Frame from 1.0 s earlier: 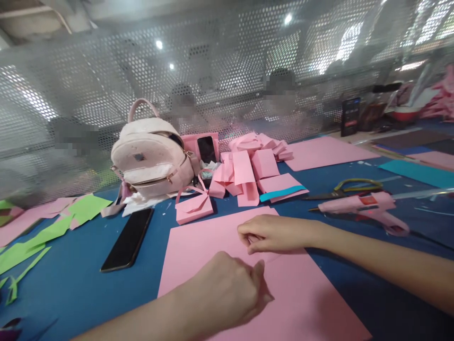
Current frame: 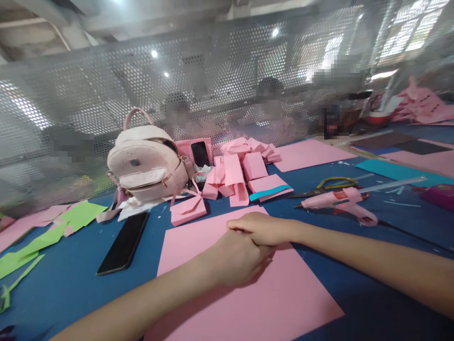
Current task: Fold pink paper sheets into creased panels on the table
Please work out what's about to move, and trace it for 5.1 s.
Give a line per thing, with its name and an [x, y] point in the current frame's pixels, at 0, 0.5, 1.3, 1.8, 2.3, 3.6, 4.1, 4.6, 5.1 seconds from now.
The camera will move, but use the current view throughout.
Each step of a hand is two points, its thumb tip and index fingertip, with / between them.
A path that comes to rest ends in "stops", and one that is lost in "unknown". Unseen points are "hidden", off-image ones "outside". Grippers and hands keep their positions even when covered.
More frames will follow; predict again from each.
wide pink paper strip: [255, 253] [230, 262] [229, 262] [245, 302] [237, 297] [234, 274] [232, 271] stops
left hand: [268, 258]/[274, 251] [212, 296]/[222, 274] [226, 265]/[217, 259] [243, 291]/[235, 287] [224, 252]/[214, 248] [221, 250]/[209, 266] [220, 253]/[208, 262] [220, 258]/[212, 263] [218, 255]/[206, 264]
right hand: [242, 238]/[241, 241] [235, 239]/[237, 244] [258, 259]/[257, 261] [234, 241]/[231, 223] [217, 260]/[230, 255] [222, 253]/[236, 256] [215, 251]/[227, 254] [214, 245]/[228, 248] [214, 244]/[228, 247]

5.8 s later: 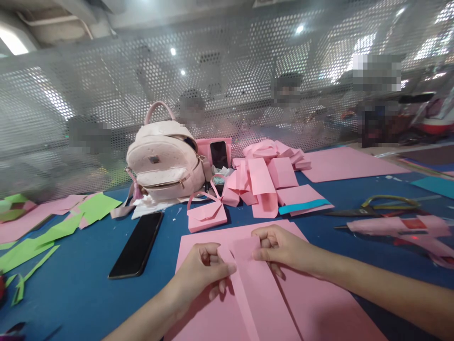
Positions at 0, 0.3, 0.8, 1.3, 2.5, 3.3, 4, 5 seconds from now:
wide pink paper strip: [262, 294] [261, 291] [261, 290] [257, 287] [258, 287] [257, 285] [256, 282] [258, 281]
narrow pink paper strip: [242, 297] [242, 295] [241, 295] [240, 293] [238, 293] [237, 290] [237, 288] [238, 286]
left hand: [241, 265]/[231, 271] [240, 259]/[231, 269] [241, 266]/[233, 272] [246, 268]/[231, 274] [244, 270]/[234, 279] [244, 271]/[227, 278] [244, 271]/[225, 278] [248, 279]/[233, 280]
right hand: [249, 259]/[263, 253] [249, 255]/[259, 249] [251, 267]/[252, 261] [249, 258]/[250, 256] [253, 279]/[250, 272] [254, 278]/[244, 267] [251, 276]/[249, 271] [253, 281]/[253, 270]

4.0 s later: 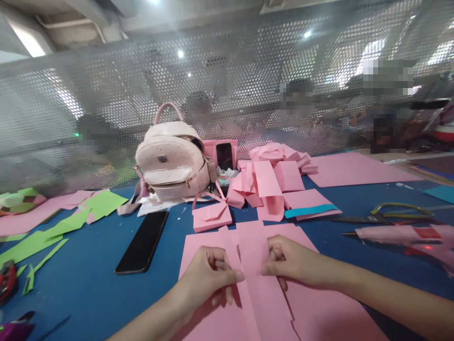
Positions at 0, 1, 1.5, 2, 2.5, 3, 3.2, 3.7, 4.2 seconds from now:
wide pink paper strip: [262, 284] [264, 283] [264, 282] [263, 279] [261, 278] [259, 275] [259, 273] [259, 273] [259, 268]
narrow pink paper strip: [243, 289] [244, 288] [243, 284] [242, 282] [242, 281] [241, 281] [240, 276] [240, 274] [241, 273]
left hand: [250, 273]/[231, 278] [255, 281]/[239, 281] [252, 285]/[248, 284] [251, 278]/[241, 290] [256, 284]/[246, 289] [257, 282]/[233, 283] [255, 278]/[243, 283] [258, 282]/[238, 285] [256, 282]/[240, 283]
right hand: [258, 278]/[255, 273] [259, 283]/[259, 272] [262, 281]/[255, 275] [261, 283]/[265, 274] [262, 289]/[264, 283] [262, 292]/[269, 282] [260, 287]/[269, 277] [262, 291]/[268, 286] [260, 287]/[268, 282]

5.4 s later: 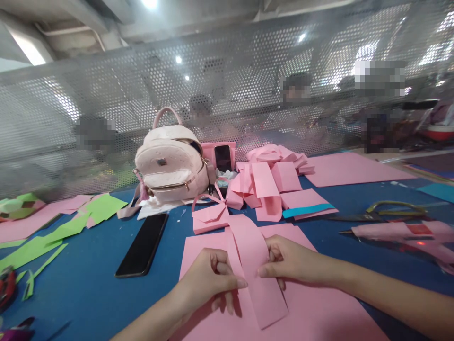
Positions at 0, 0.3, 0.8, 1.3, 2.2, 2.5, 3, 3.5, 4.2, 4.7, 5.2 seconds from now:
wide pink paper strip: [255, 265] [255, 262] [255, 261] [251, 331] [257, 324] [257, 326] [258, 327] [249, 316] [251, 311] [249, 309] [247, 308]
narrow pink paper strip: [238, 270] [237, 267] [266, 230] hidden hidden hidden hidden hidden [275, 314] [274, 310] [273, 308]
left hand: [254, 281]/[244, 279] [254, 278]/[239, 279] [231, 245]/[224, 251] [261, 324]/[246, 275] [254, 293]/[247, 306] [254, 293]/[249, 309] [250, 297]/[253, 315] [248, 288]/[237, 294] [246, 284]/[239, 287] [243, 276]/[233, 286] [245, 279]/[232, 285]
right hand: [257, 282]/[248, 274] [256, 280]/[252, 275] [261, 284]/[241, 252] [253, 303]/[259, 306] [251, 299]/[269, 312] [251, 301]/[271, 314] [253, 301]/[268, 314] [250, 282]/[258, 285] [251, 279]/[264, 281] [248, 277]/[263, 276] [248, 274]/[261, 276]

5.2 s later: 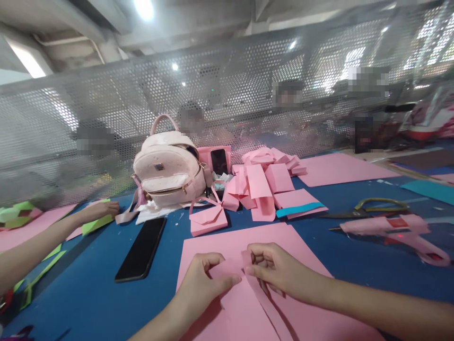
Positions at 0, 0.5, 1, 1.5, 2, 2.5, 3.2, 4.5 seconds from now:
wide pink paper strip: [242, 303] [245, 305] [244, 304] [243, 299] [242, 296] [240, 293] [267, 239] [249, 176]
narrow pink paper strip: [265, 301] [270, 305] [268, 297] [263, 290] [261, 285] [258, 279] [279, 304] [274, 299]
left hand: [240, 275]/[227, 283] [242, 274]/[226, 281] [237, 274]/[222, 283] [234, 269]/[223, 278] [234, 268]/[228, 277] [231, 266]/[224, 275] [209, 207]/[202, 178] [233, 262]/[225, 274]
right hand: [243, 270]/[255, 272] [242, 267]/[254, 274] [243, 276]/[253, 277] [244, 276]/[254, 281] [247, 275]/[250, 277] [244, 269]/[252, 276] [253, 269]/[247, 280] [250, 285]/[261, 296]

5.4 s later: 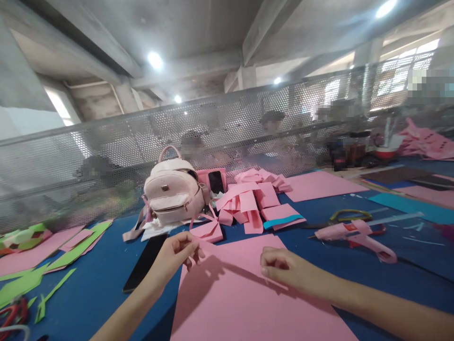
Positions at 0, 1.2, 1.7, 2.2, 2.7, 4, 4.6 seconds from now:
narrow pink paper strip: [238, 260] [243, 272] [236, 262] [237, 266] [230, 264] [228, 270] [227, 271]
small pink paper handbag: [206, 231] [219, 252] [221, 247] [222, 247] [220, 249] [216, 252] [217, 257]
left hand: [203, 239]/[198, 251] [217, 265]/[223, 243] [221, 263]/[227, 242] [210, 255]/[227, 242] [212, 251]/[224, 242] [210, 245]/[213, 235] [214, 249]/[219, 242]
right hand: [258, 272]/[273, 279] [261, 266]/[268, 274] [247, 253]/[247, 261] [246, 260]/[250, 269] [243, 255]/[245, 263] [244, 260]/[249, 269] [241, 255]/[246, 265]

